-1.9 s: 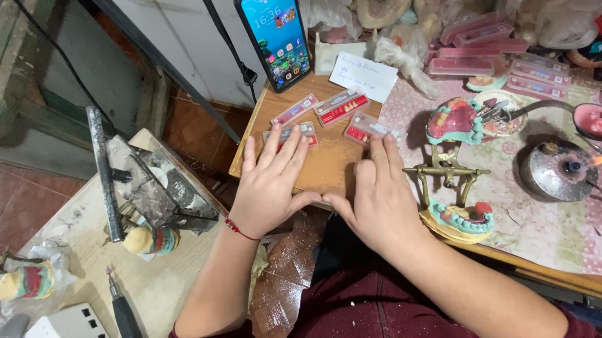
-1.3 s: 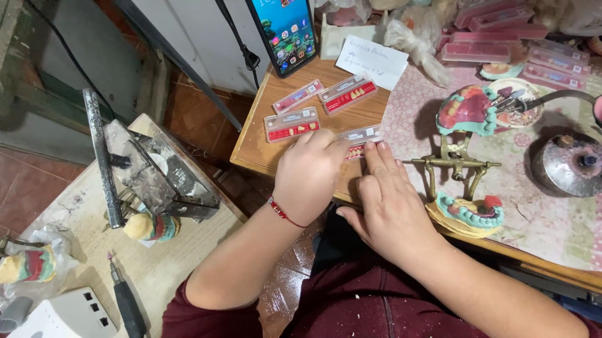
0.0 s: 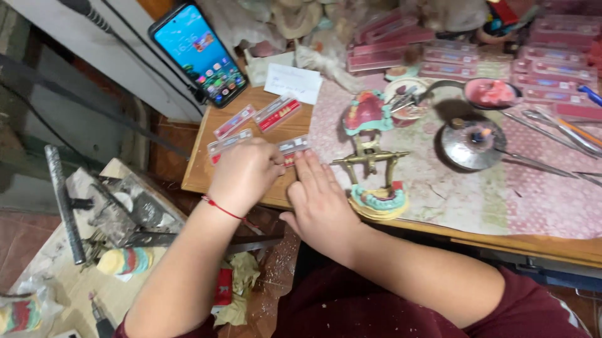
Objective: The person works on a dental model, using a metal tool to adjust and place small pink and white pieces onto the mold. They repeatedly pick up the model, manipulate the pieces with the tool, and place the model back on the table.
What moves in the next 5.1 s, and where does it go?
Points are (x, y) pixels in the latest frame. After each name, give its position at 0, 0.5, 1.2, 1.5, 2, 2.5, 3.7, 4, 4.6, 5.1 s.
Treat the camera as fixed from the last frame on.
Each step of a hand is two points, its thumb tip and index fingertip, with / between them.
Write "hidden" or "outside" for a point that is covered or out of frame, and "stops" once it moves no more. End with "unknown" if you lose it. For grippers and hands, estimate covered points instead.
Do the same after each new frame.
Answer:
clear case of denture teeth on a red strip: (293, 150) (285, 135) stops
small ivory denture tooth: hidden (284, 160) outside hidden hidden hidden outside outside outside outside
dark rotary handpiece with pink bur: (103, 322) (103, 322) (103, 322) (103, 322) (103, 332) (189, 331) outside (223, 337) stops
left hand: (281, 168)/(277, 165) (286, 168)/(283, 159) outside outside outside outside outside outside outside outside
right hand: (282, 218)/(298, 191) (283, 228)/(288, 197) outside outside (333, 206)/(345, 202) outside outside outside outside outside

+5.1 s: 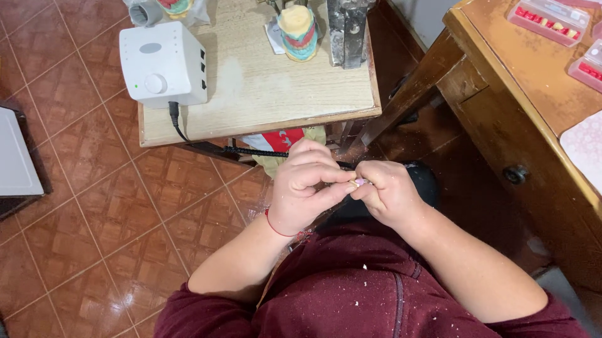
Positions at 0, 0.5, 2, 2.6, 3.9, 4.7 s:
dark rotary handpiece with pink bur: (367, 181) (368, 183) (365, 179) (369, 180) (378, 174) (367, 178)
left hand: (356, 183)/(352, 177) (357, 184)/(352, 177) (354, 182)/(352, 176) (353, 179)/(350, 173) (350, 171)/(354, 168) (346, 172)/(356, 173)
right hand: (352, 193)/(363, 186) (350, 193)/(363, 185) (351, 182)/(363, 188) (353, 186)/(361, 184) (357, 171)/(362, 184) (349, 184)/(364, 185)

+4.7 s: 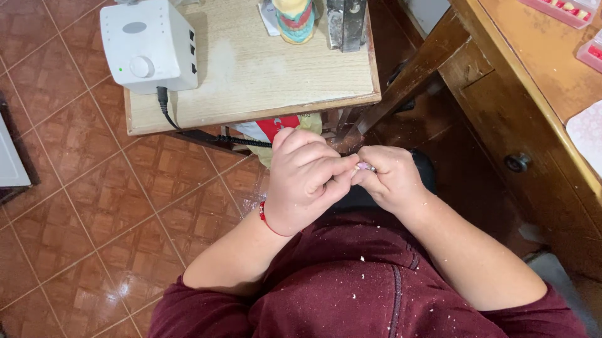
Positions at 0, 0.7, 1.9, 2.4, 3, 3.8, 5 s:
small ivory denture tooth: (357, 167) (355, 167) (363, 166) (362, 165) (365, 165) (369, 166) (374, 165)
left hand: (347, 160)/(358, 161) (347, 159)/(352, 164) (360, 162)/(362, 162) (354, 159)/(361, 162) (354, 158)/(360, 162) (360, 162)/(370, 163) (368, 163)/(374, 161)
right hand: (349, 173)/(364, 174) (349, 164)/(364, 174) (356, 160)/(351, 177) (352, 165)/(368, 171) (354, 165)/(369, 172) (359, 166)/(366, 173) (366, 160)/(361, 173)

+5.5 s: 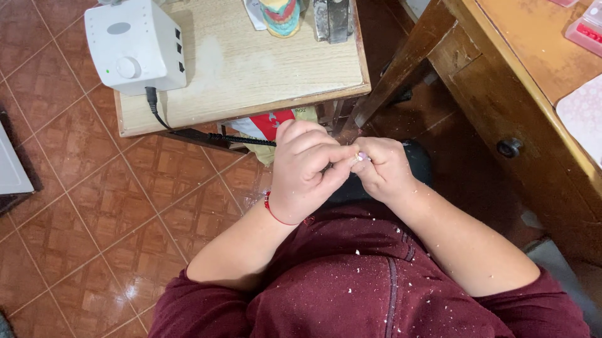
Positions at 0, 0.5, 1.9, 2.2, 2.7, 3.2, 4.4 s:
dark rotary handpiece with pink bur: (365, 157) (369, 157) (348, 159) (313, 178) (268, 119) (199, 59) (372, 177)
left hand: (351, 152)/(357, 150) (350, 148)/(354, 151) (331, 151)/(336, 142) (324, 165)/(324, 159) (179, 61)/(183, 68) (190, 79)/(193, 76) outside
right hand: (352, 155)/(356, 164) (352, 151)/(364, 161) (341, 152)/(342, 157) (331, 161)/(331, 165) (285, 123)/(307, 119) (227, 59)/(221, 34) outside

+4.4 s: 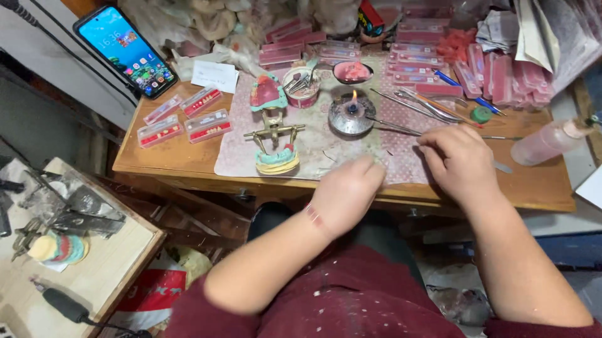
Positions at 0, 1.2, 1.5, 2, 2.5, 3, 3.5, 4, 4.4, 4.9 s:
brass articulator with teal and pink dental models: (274, 130) (306, 114) (305, 116) (305, 117) (308, 113) (318, 136) (324, 150) (324, 153) (323, 154) (316, 157)
metal wax spatula: (412, 132) (442, 108) (447, 77) (438, 73) (441, 78) (448, 85) (446, 102) (436, 104) (405, 122) (400, 128)
left hand: (374, 183)/(371, 182) (308, 77)/(297, 67) (303, 80)/(292, 74) (305, 84)/(294, 72) (307, 82)/(294, 65) (325, 92)/(325, 81) (342, 111)/(345, 103) (345, 116)/(349, 110) (344, 120)/(351, 112) (342, 120)/(351, 113)
right hand: (422, 147)/(421, 143) (446, 106)/(426, 103) (455, 78)/(445, 80) (449, 74)/(437, 76) (451, 78)/(439, 78) (464, 87)/(448, 85) (459, 103)/(448, 103) (456, 106)/(443, 106) (427, 126)/(412, 126) (415, 143)/(406, 138)

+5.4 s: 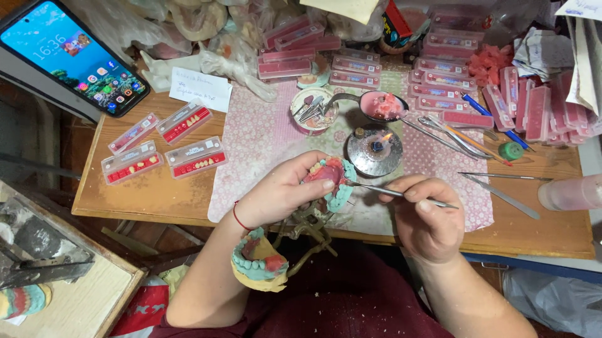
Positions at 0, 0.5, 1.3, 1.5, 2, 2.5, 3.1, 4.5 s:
brass articulator with teal and pink dental models: (304, 221) (305, 218) (305, 219) (305, 217) (306, 215) (307, 200) (296, 169) (264, 180)
metal wax spatula: (404, 195) (417, 183) (414, 199) (463, 170) (481, 143) (444, 175) (434, 177) (434, 177)
left hand: (332, 181)/(341, 170) (329, 179)/(337, 168) (329, 179)/(336, 167) (331, 180)/(334, 170) (329, 177)/(331, 169) (308, 152)/(305, 135) (276, 144)/(256, 127) (273, 174)/(255, 149)
right hand: (422, 208)/(413, 200) (448, 184)/(424, 181) (429, 207)/(410, 199) (471, 174)/(455, 165) (484, 163)/(471, 138) (430, 175)/(431, 170) (403, 192)/(397, 186) (271, 177)/(282, 155)

